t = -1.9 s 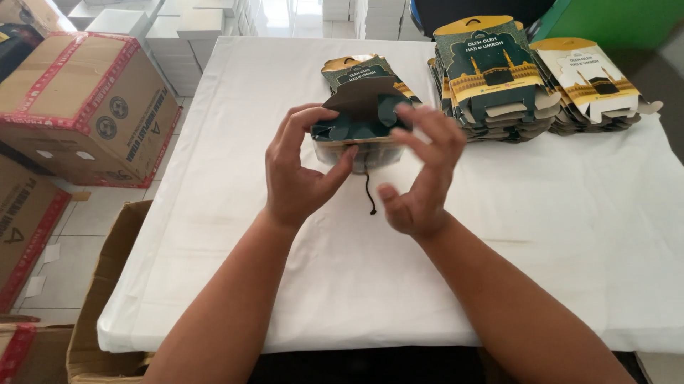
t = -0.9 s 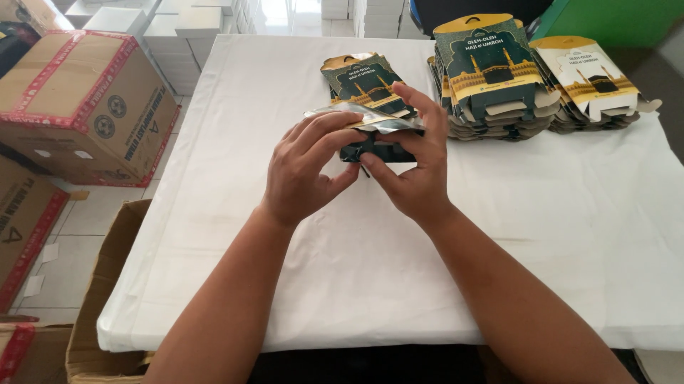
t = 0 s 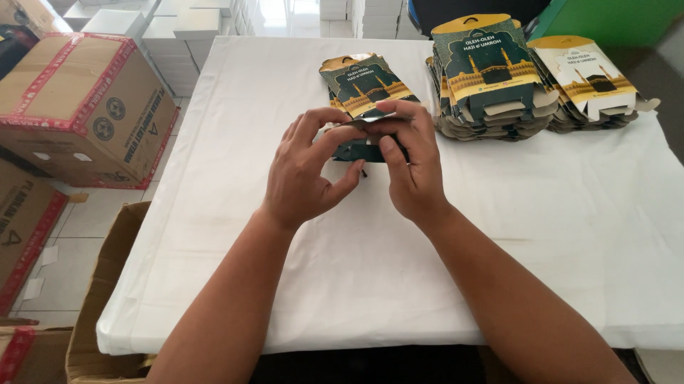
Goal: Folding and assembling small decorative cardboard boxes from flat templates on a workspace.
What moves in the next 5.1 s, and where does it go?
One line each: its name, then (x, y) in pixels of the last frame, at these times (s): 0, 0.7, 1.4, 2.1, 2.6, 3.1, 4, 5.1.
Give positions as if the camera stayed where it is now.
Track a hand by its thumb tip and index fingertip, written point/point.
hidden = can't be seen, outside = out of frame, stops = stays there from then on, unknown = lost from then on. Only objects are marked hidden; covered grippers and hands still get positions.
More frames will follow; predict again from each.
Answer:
green and gold cardboard gift box: (361, 139) (349, 140) (340, 137) (352, 129) (344, 132) (354, 132) (369, 151) (369, 147)
left hand: (364, 157)/(360, 135) (348, 157)/(351, 146) (347, 153)/(345, 149) (336, 128)/(328, 109) (329, 123)/(296, 97) (368, 178)/(351, 113) (375, 192)/(355, 154) (346, 164)/(347, 124)
right hand: (385, 139)/(366, 138) (367, 147)/(363, 125) (353, 163)/(357, 130) (384, 141)/(384, 111) (366, 160)/(404, 102) (394, 190)/(371, 138) (379, 152)/(384, 112) (367, 169)/(397, 112)

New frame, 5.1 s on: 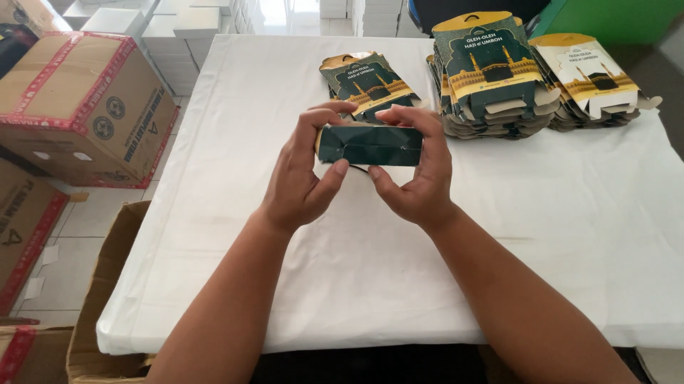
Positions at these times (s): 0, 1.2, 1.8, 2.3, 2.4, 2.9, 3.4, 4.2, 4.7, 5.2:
green and gold cardboard gift box: (369, 145) (360, 111) (361, 140) (347, 133) (345, 133) (339, 131) (358, 148) (348, 153) stops
left hand: (345, 163)/(346, 122) (341, 132)/(305, 85) (331, 122)/(291, 87) (373, 166)/(316, 77) (361, 158)/(305, 80) (362, 158)/(305, 77) (362, 175)/(342, 95) (326, 136)/(338, 109) (306, 126)/(320, 115) (347, 136)/(327, 153)
right hand: (367, 167)/(397, 110) (376, 135)/(435, 93) (389, 125)/(410, 97) (392, 138)/(378, 89) (392, 132)/(387, 108) (397, 122)/(391, 103) (392, 155)/(362, 148) (370, 151)/(378, 123) (368, 153)/(407, 104) (360, 150)/(373, 130)

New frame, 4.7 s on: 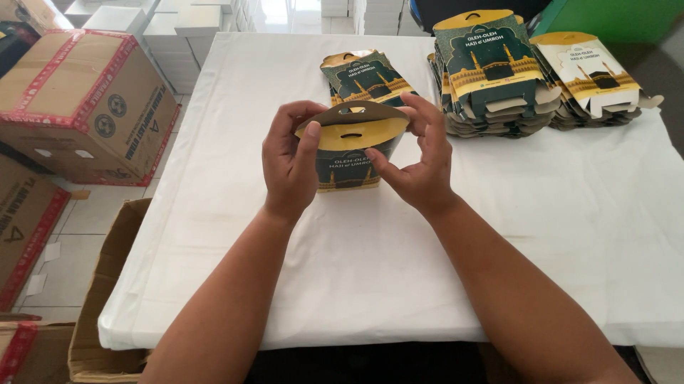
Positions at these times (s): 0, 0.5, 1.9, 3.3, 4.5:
green and gold cardboard gift box: (349, 150) (351, 154) (361, 148) (8, 205) hidden
left hand: (309, 123)/(322, 113) (350, 133)/(329, 150) (330, 130)/(333, 87) (11, 235)/outside (346, 177)/(342, 152)
right hand: (370, 150)/(410, 102) (362, 148)/(375, 128) (386, 125)/(393, 82) (345, 174)/(334, 181) (350, 98)/(373, 74)

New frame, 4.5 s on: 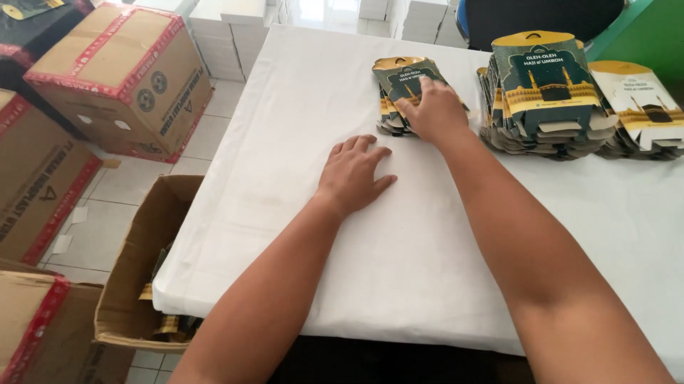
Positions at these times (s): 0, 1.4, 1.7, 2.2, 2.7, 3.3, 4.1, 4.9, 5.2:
green and gold cardboard gift box: (415, 94) (398, 126) (405, 131) (423, 136) (423, 147) (421, 143) (426, 146) stops
left hand: (390, 178)/(388, 154) (377, 128)/(374, 107) (438, 190)/(387, 85) (444, 181)/(384, 85) (412, 161)/(421, 137) (405, 142)/(404, 97) (428, 172)/(416, 124) (421, 174)/(411, 161) (419, 174)/(400, 152)
right hand: (400, 102)/(424, 81) (430, 145)/(423, 113) (412, 196)/(406, 109) (437, 147)/(449, 117) (436, 153)/(429, 127) (464, 159)/(475, 128) (430, 173)/(435, 145) (421, 173)/(435, 161) (418, 178)/(437, 159)

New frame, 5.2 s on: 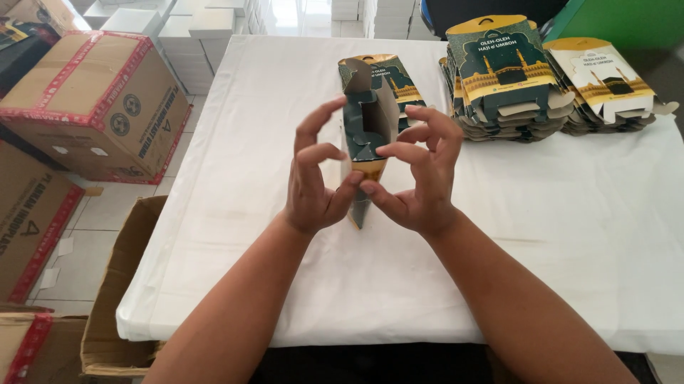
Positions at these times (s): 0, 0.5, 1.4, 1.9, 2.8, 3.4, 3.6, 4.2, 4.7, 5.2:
green and gold cardboard gift box: (368, 144) (369, 134) (368, 148) (367, 146) (370, 132) (374, 133) (379, 134) (376, 135) (362, 136) (360, 145)
left hand: (360, 175)/(340, 155) (352, 152)/(323, 107) (371, 180)/(378, 155) (362, 173)/(364, 161) (357, 149)/(333, 123) (366, 159)/(361, 139) (376, 171)/(357, 142) (371, 167)/(353, 146) (347, 154)/(362, 143) (361, 159)/(370, 147)
right hand: (364, 179)/(382, 158) (396, 144)/(403, 127) (387, 161)/(420, 147) (368, 173)/(376, 163) (406, 193)/(421, 129) (371, 151)/(373, 134) (378, 144)/(381, 148) (378, 151)/(390, 166) (388, 147)/(379, 120) (374, 151)/(374, 135)

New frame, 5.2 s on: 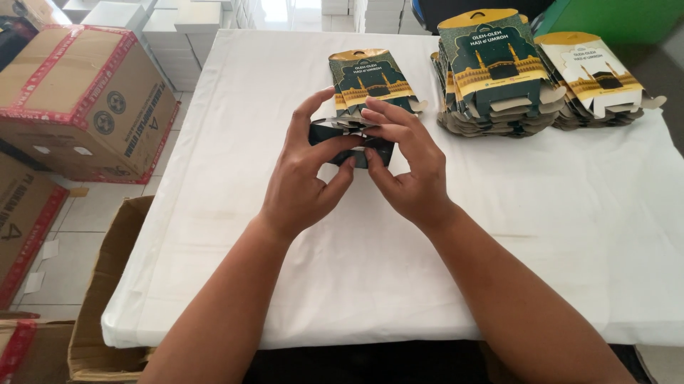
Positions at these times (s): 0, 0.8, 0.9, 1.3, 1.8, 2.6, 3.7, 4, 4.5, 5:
green and gold cardboard gift box: (351, 142) (345, 142) (342, 141) (341, 129) (341, 122) (348, 128) (365, 148) (362, 140) (359, 143) (361, 151)
left hand: (352, 156)/(361, 143) (355, 159)/(350, 152) (354, 153)/(345, 151) (354, 151)/(333, 125) (337, 137)/(278, 96) (340, 177)/(307, 77) (376, 191)/(353, 145) (385, 194)/(362, 127) (346, 153)/(332, 98) (365, 178)/(344, 132)
right hand: (366, 147)/(365, 132) (359, 152)/(353, 137) (356, 158)/(357, 130) (360, 150)/(370, 125) (370, 143)/(383, 116) (340, 190)/(367, 125) (374, 150)/(391, 107) (373, 164)/(390, 103) (359, 161)/(379, 115) (358, 176)/(384, 131)

